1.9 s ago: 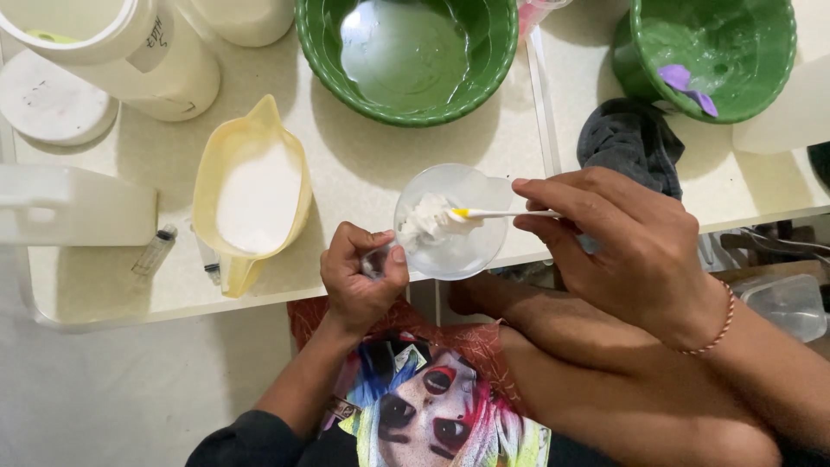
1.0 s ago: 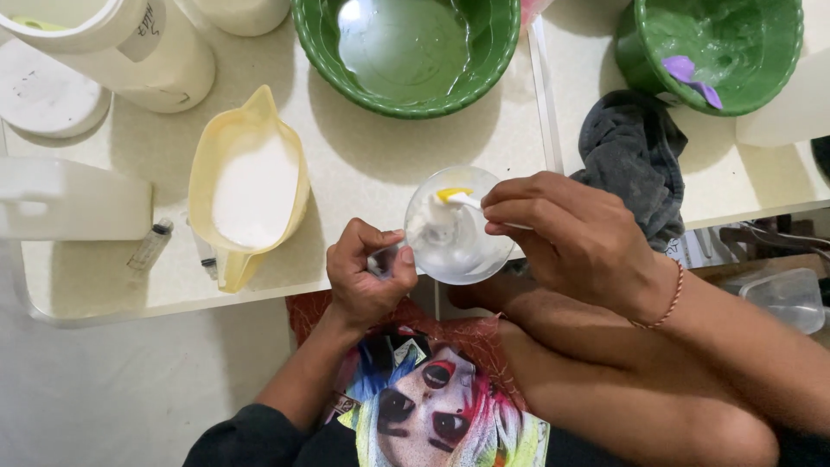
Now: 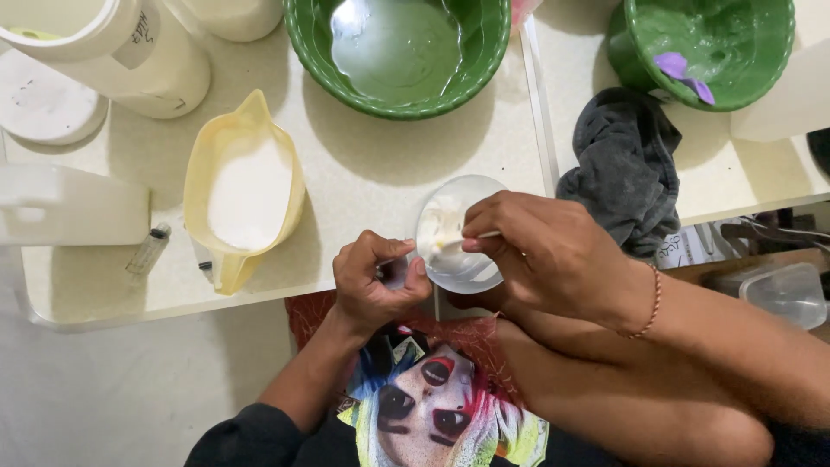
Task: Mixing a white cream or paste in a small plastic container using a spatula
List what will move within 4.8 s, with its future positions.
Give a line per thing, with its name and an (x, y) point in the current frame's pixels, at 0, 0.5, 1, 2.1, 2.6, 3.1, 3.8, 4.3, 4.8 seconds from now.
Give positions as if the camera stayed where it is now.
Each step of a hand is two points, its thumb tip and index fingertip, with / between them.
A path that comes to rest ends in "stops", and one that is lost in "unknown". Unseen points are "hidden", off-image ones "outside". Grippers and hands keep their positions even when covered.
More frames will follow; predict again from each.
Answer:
white spatula with yellow tip: (472, 237) (466, 241) (472, 224) (473, 223) (470, 206) (460, 222) (457, 213) (487, 253) (469, 257)
right hand: (469, 240)/(474, 242) (469, 242)/(474, 241) (475, 229)/(488, 230) (477, 226)/(492, 230) (480, 212)/(486, 211) (467, 230)/(467, 221) (467, 243)/(463, 216) (504, 291)/(520, 283) (497, 274)/(496, 270)

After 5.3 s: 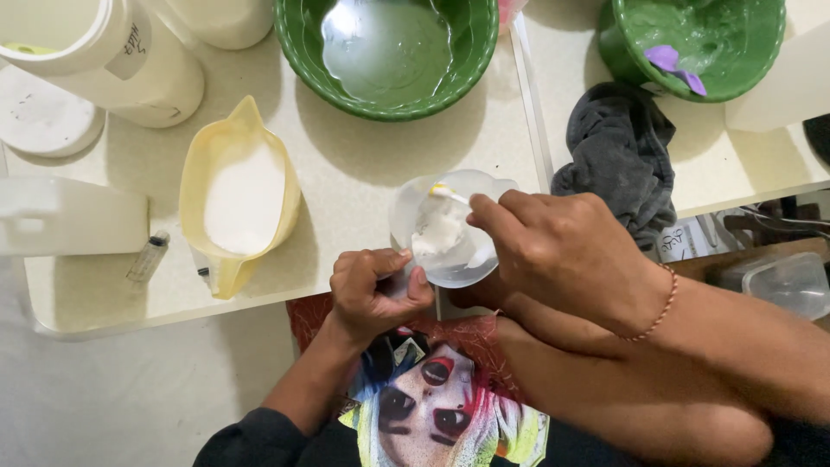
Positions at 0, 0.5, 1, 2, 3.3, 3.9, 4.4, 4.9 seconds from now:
white spatula with yellow tip: (466, 201) (458, 232) (460, 198) (453, 228) (504, 224) (485, 236) stops
left hand: (418, 269)/(399, 260) (424, 273)/(403, 265) (425, 278)/(408, 272) (432, 277)/(416, 271) (384, 250)/(373, 244) stops
right hand: (482, 219)/(486, 218) (489, 240)/(469, 238) (498, 226)/(475, 208) (477, 215)/(458, 222) (515, 241)/(520, 218) (494, 259)/(494, 237) (491, 272)/(499, 243) (494, 271)/(495, 245)

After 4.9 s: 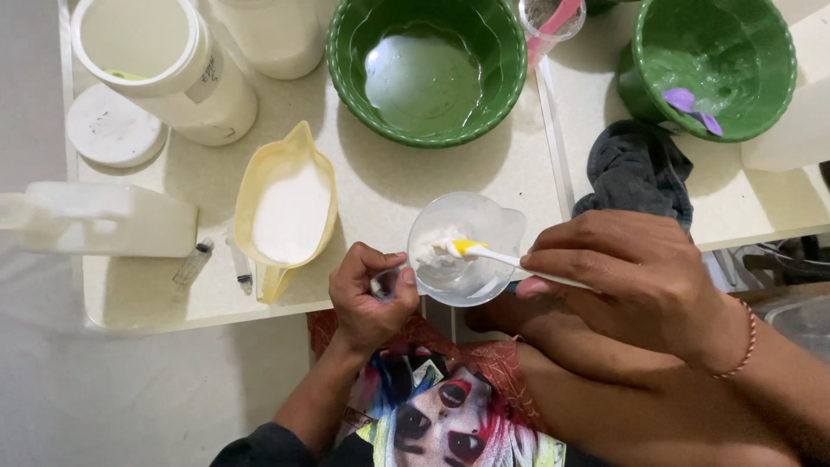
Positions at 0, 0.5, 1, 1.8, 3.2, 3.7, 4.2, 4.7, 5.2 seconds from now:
clear plastic measuring cup: (462, 249) (479, 263) (477, 261) (466, 259) (444, 236) (443, 224) (453, 232) (463, 247) (456, 245)
white spatula with yellow tip: (511, 261) (484, 276) (483, 273) (475, 251) (496, 223) (482, 213) (480, 226) (456, 255) (491, 245)
left hand: (408, 272)/(399, 265) (430, 285)/(420, 278) (432, 285)/(416, 278) (433, 296)/(417, 290) (465, 317)/(450, 311) (460, 300)/(451, 299) (449, 312)/(438, 304) (436, 309)/(430, 292) (404, 283)/(383, 274)
right hand: (523, 289)/(525, 266) (488, 312)/(487, 287) (487, 289)/(481, 279) (487, 280)/(480, 266) (511, 243)/(542, 261) (495, 218)/(492, 252) (493, 248)/(493, 258) (491, 280)/(493, 271) (501, 267)/(548, 288)

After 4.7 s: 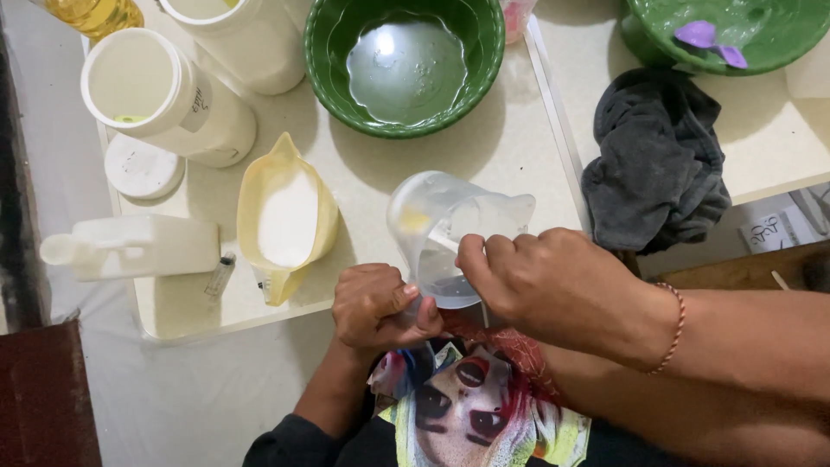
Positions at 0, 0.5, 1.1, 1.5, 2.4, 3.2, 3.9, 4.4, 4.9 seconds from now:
clear plastic measuring cup: (450, 233) (452, 231) (465, 243) (461, 247) (447, 228) (446, 230) (436, 220) stops
white spatula with yellow tip: (447, 241) (479, 228) (455, 263) (450, 232) (462, 201) (474, 240) (473, 242) (471, 241) (487, 214)
left hand: (432, 297)/(418, 282) (403, 275)/(383, 268) (409, 282)/(400, 275) (419, 286)/(411, 279) (446, 276)/(434, 275) (444, 297)/(435, 287) (452, 290)/(438, 286) (448, 292)/(442, 287) (445, 292)/(437, 290)
right hand: (486, 262)/(487, 253) (488, 249)/(540, 265) (496, 288)/(449, 273) (480, 264)/(449, 233) (487, 277)/(474, 200) (491, 253)/(480, 263) (483, 240)/(464, 244) (480, 260)/(462, 241) (486, 227)/(470, 220)

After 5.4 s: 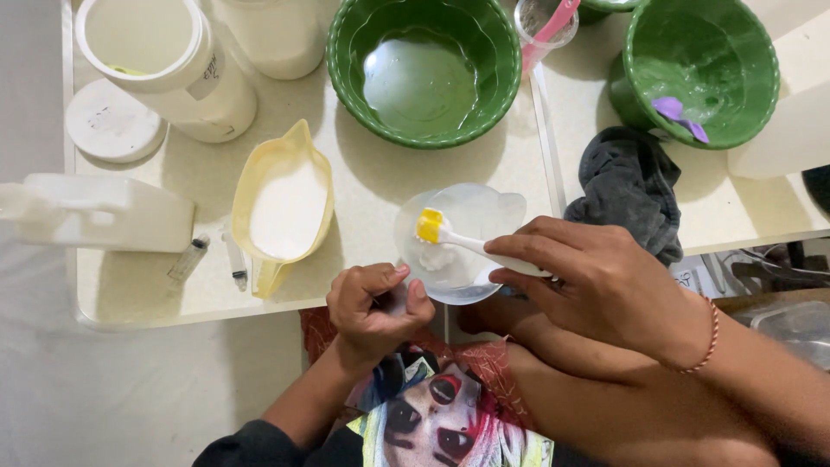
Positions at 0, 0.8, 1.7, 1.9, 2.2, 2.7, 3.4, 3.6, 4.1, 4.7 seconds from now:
clear plastic measuring cup: (458, 241) (431, 204) (440, 203) stops
white spatula with yellow tip: (480, 248) (453, 172) stops
dark grey cloth: (628, 192) (628, 192) (627, 223) (629, 220) (642, 224) (630, 216) (628, 217) (634, 216) (634, 230) (647, 200)
left hand: (414, 282)/(395, 276) (403, 253)/(379, 243) (414, 259)/(391, 236) (415, 259)/(393, 240) (441, 292)/(412, 280) (555, 246)/(564, 226) (578, 223)/(588, 223) (580, 217)/(592, 226) (607, 239)/(604, 260) (604, 152)/(640, 133)
right hand: (497, 280)/(489, 250) (687, 118)/(739, 59) (603, 237)/(649, 255) (607, 214)/(662, 216) (604, 202)/(646, 243) (615, 181)/(603, 203) (568, 263)/(565, 263) (575, 233)/(577, 256) (670, 160)/(641, 144) (612, 221)/(607, 159)

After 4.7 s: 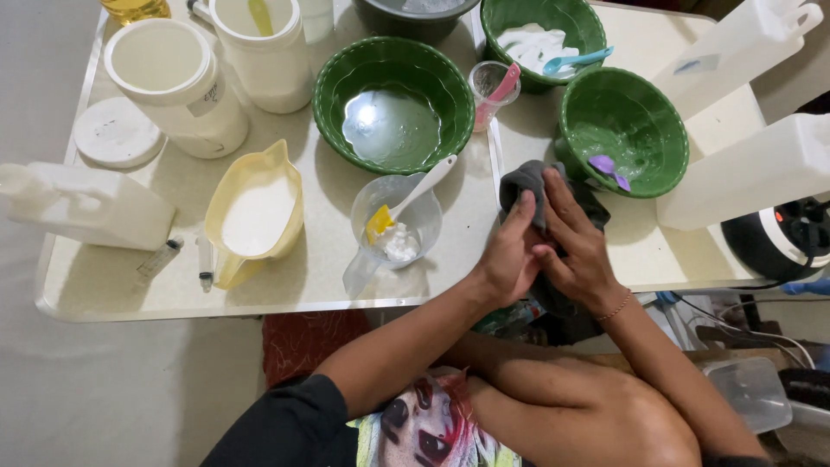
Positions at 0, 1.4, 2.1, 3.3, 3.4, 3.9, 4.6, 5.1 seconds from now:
clear plastic measuring cup: (396, 222) (396, 222) (396, 222) (401, 223) (404, 233) (409, 257) (404, 252) (408, 262)
white spatula with yellow tip: (410, 198) (410, 198) (410, 198) (411, 205) (408, 216) (417, 233) (419, 236) (422, 243)
dark grey cloth: (551, 221) (557, 249) (551, 253) (470, 277) stops
left hand: (533, 191)/(562, 178) (560, 226)/(568, 217) (555, 262)/(552, 272) (377, 272)/(361, 273) (387, 287)/(373, 298) (385, 305)/(356, 314) (381, 298)/(357, 307) (392, 303)/(360, 314)
right hand: (535, 244)/(531, 193) (567, 238)/(547, 213) (587, 229)/(592, 220) (445, 189)/(434, 189) (419, 215)/(411, 208) (418, 239)/(410, 235) (412, 232)/(412, 234) (415, 243)/(416, 247)

